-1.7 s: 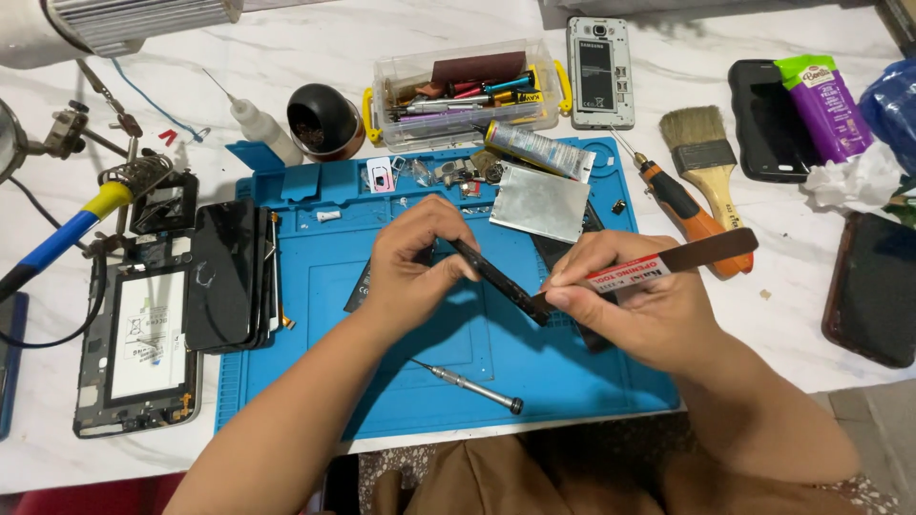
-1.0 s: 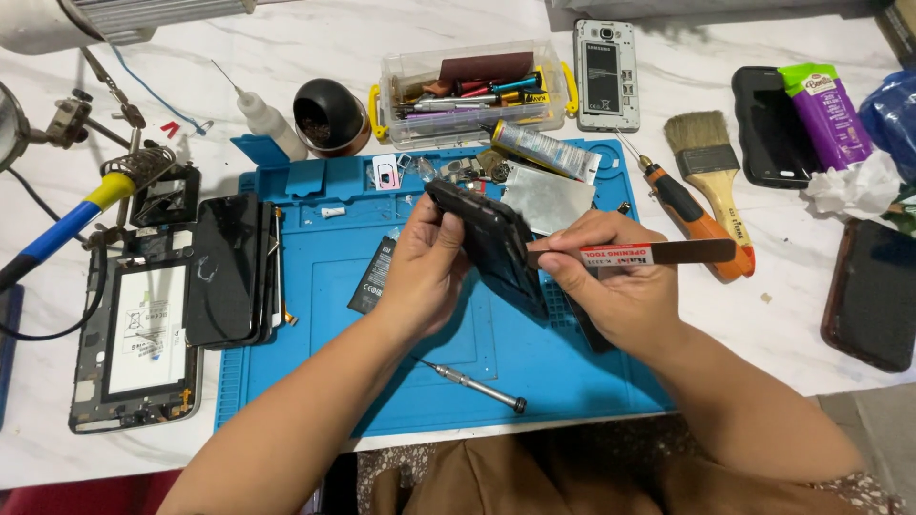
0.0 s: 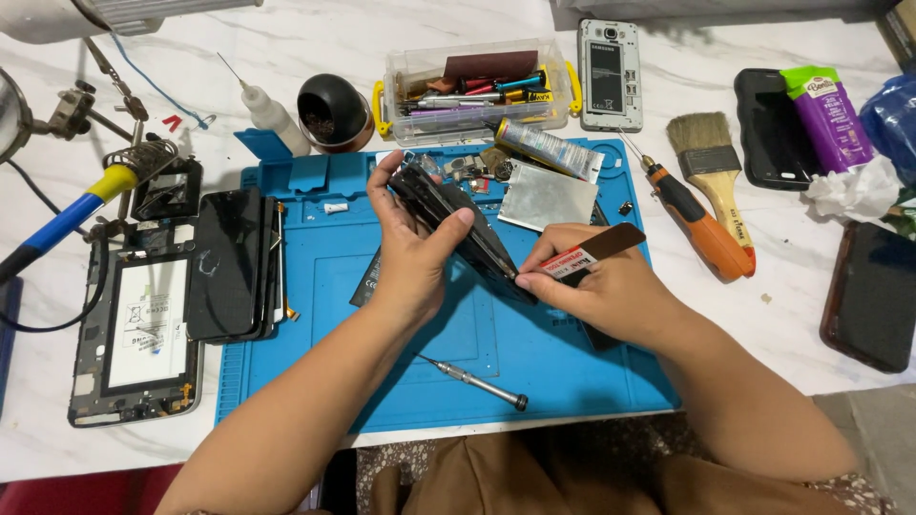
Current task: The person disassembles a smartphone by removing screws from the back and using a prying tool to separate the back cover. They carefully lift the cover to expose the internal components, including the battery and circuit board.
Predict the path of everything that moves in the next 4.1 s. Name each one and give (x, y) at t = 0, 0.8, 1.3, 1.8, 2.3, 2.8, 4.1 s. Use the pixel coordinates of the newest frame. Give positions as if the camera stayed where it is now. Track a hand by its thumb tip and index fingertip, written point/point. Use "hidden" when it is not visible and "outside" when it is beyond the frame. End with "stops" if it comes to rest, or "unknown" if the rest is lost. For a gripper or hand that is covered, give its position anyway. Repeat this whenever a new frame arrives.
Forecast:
metal opening tool with red label: (580, 257) (589, 243) (583, 229) (578, 252) (583, 210) (604, 194) (544, 232)
black smartphone body with battery and circuit board: (461, 226) (456, 222) (459, 222) (455, 218) (466, 204) (462, 203) (475, 192)
left hand: (470, 213)/(395, 157) (447, 198)/(390, 170) (459, 205)/(399, 164) (452, 197)/(397, 168) (432, 208)/(393, 154) (422, 188)/(385, 156) (454, 208)/(387, 144)
right hand: (522, 273)/(525, 276) (530, 255)/(533, 258) (520, 270)/(527, 263) (521, 275)/(524, 270) (527, 242)/(534, 236) (547, 212)/(531, 231) (540, 236)/(540, 261)

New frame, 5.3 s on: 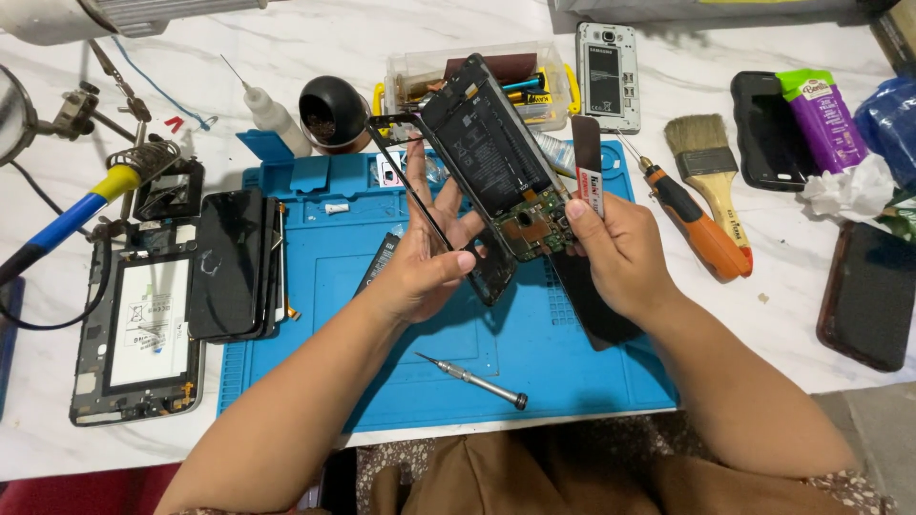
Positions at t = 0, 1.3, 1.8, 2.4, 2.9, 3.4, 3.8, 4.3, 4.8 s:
metal opening tool with red label: (590, 186) (613, 152) (616, 151) (592, 163) (593, 151) (601, 151) (574, 183) (572, 176) (593, 190)
black smartphone body with battery and circuit board: (495, 157) (507, 141) (509, 140) (511, 168) (509, 166) (510, 166) (527, 254) (524, 242) (516, 230)
black phone back frame: (441, 212) (432, 202) (432, 201) (488, 184) (504, 176) (512, 171) (524, 254) (509, 232) (499, 226)
left hand: (480, 263)/(419, 135) (449, 271)/(419, 124) (448, 268)/(421, 119) (476, 199)/(424, 151) (464, 190)/(426, 156) (465, 188)/(425, 156) (525, 315)/(545, 223) (498, 280)/(512, 194) (503, 264)/(511, 201)
right hand: (582, 203)/(565, 244) (596, 170)/(577, 196) (599, 174)/(577, 198) (578, 185)/(572, 213) (589, 189)/(585, 201) (596, 185)/(590, 210) (576, 206)/(602, 249) (580, 187)/(585, 260) (568, 199)/(539, 210)

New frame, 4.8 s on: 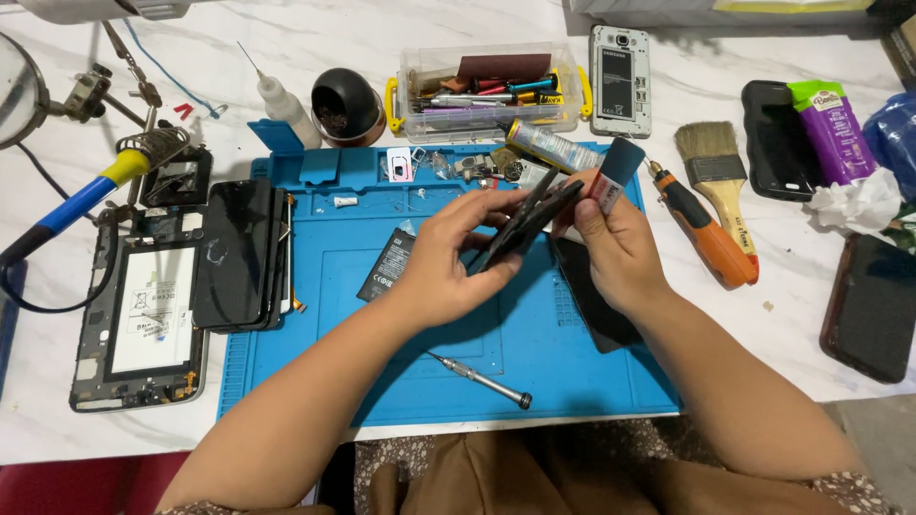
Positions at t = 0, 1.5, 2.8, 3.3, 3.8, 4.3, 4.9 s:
metal opening tool with red label: (607, 189) (603, 203) (596, 191) (596, 198) (597, 206) (600, 212) (585, 234)
black smartphone body with battery and circuit board: (530, 226) (511, 260) (511, 249) (510, 252) (512, 254) (519, 256) (522, 260)
black phone back frame: (512, 222) (503, 236) (499, 239) (502, 239) stops
left hand: (515, 259)/(526, 196) (478, 214)/(497, 187) (475, 210)/(482, 187) (473, 215)/(483, 196) (473, 219)/(482, 206) (475, 225)/(487, 216) (461, 231)/(473, 227)
right hand: (582, 197)/(552, 207) (583, 209)/(550, 225) (585, 206)/(558, 191) (586, 212)/(560, 198) (587, 217)/(562, 205) (595, 220)/(567, 209) (586, 243)/(564, 222)

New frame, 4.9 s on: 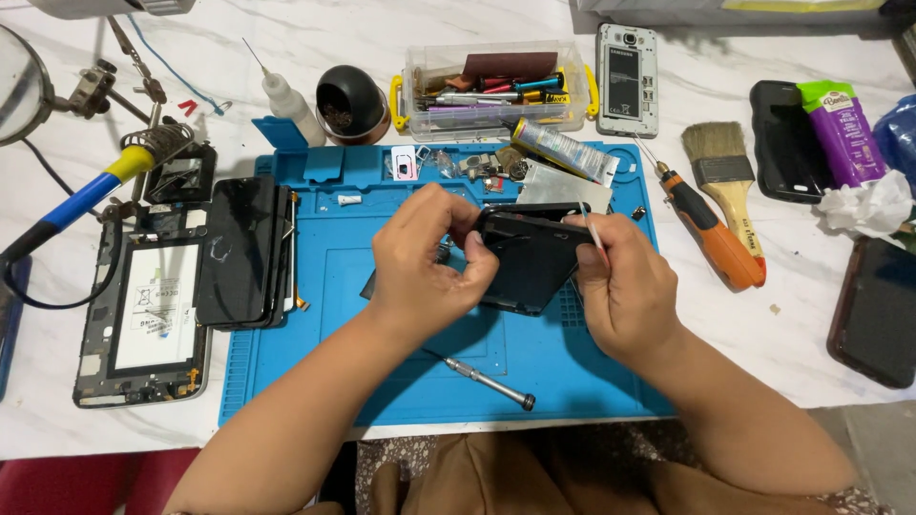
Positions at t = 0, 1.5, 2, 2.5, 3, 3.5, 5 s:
metal opening tool with red label: (594, 236) (607, 228) (609, 227) (614, 216) (704, 188) (745, 143) (611, 178)
black smartphone body with battery and circuit board: (530, 262) (528, 261) (523, 257) (529, 255) (583, 226) (610, 190) (549, 269)
black phone back frame: (515, 240) (509, 241) (505, 238) (509, 242) (556, 207) (571, 174) (512, 271)
left hand: (469, 232)/(481, 228) (463, 224)/(473, 222) (453, 216)/(465, 213) (463, 220)/(475, 215) (515, 243)/(518, 229) (514, 240)/(519, 234) (492, 205)/(474, 245)
right hand: (594, 245)/(573, 224) (602, 237)/(582, 227) (606, 233)/(584, 223) (612, 223)/(590, 213) (678, 207)/(650, 193) (701, 172)/(685, 149) (610, 201)/(586, 198)

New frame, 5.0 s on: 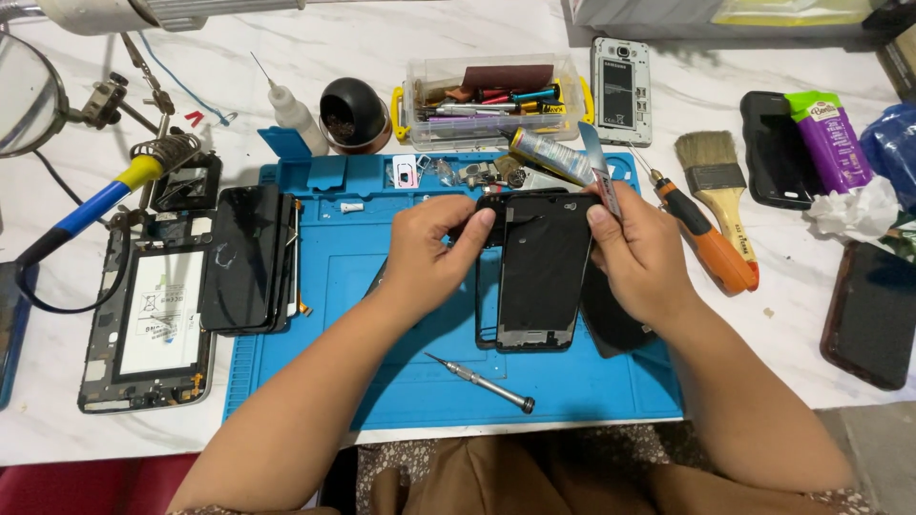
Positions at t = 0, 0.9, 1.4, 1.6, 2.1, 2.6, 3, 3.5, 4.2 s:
metal opening tool with red label: (604, 183) (659, 146) (689, 170) (624, 226) (629, 224) (635, 189) (632, 179) hidden hidden
black smartphone body with battery and circuit board: (545, 272) (577, 239) (580, 180) (542, 229) (448, 231) (473, 243) (474, 249) (495, 258) (511, 298)
black phone back frame: (508, 269) (501, 285) (528, 304) stops
left hand: (489, 209)/(472, 248) (479, 207)/(466, 213) (538, 265)/(512, 164) (548, 276)/(517, 179) (486, 240)/(424, 134) (473, 250)/(497, 192) (448, 223)/(525, 207) (445, 207)/(547, 221) (470, 265)/(545, 264)
right hand: (603, 205)/(580, 203) (641, 173)/(626, 164) (660, 192)/(641, 172) (603, 236)/(581, 217) (614, 246)/(582, 196) (629, 213)/(576, 176) (619, 202)/(583, 181) (540, 268)/(534, 253) (540, 282)/(553, 222)

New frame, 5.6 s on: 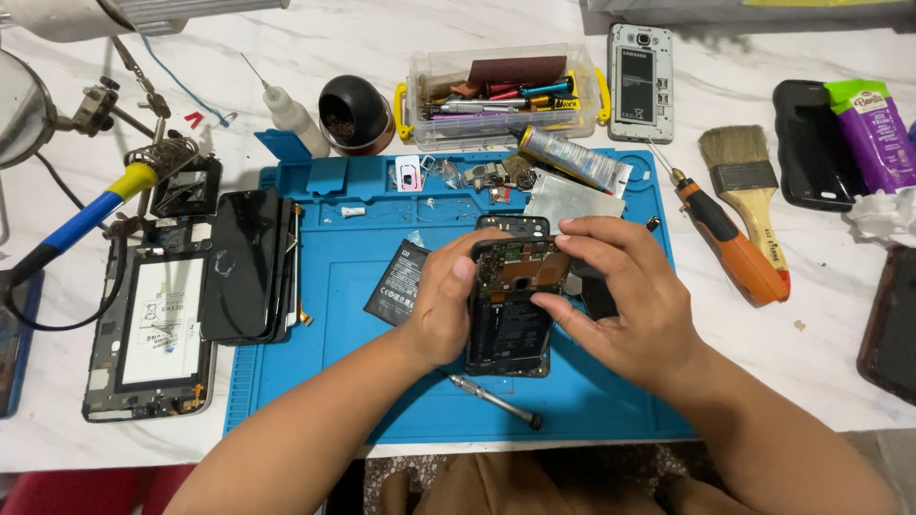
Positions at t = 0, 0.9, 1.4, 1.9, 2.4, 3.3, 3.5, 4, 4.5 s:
black smartphone body with battery and circuit board: (515, 303) (515, 304) (530, 304) (530, 307) (534, 323) (534, 337) stops
left hand: (465, 256)/(531, 254) (493, 259)/(525, 256) (536, 310)/(541, 302) (534, 313)/(543, 305) (540, 330)/(552, 311) (552, 338)/(563, 318) (550, 340)/(561, 318) (547, 349)/(556, 315) (548, 347)/(554, 315)
right hand: (537, 286)/(560, 236) (540, 289)/(557, 240) (546, 317)/(547, 300) (548, 315)/(541, 317) (547, 315)/(538, 335) (548, 327)/(543, 345) (544, 330)/(547, 346) (558, 336)/(554, 342) (567, 347)/(553, 344)

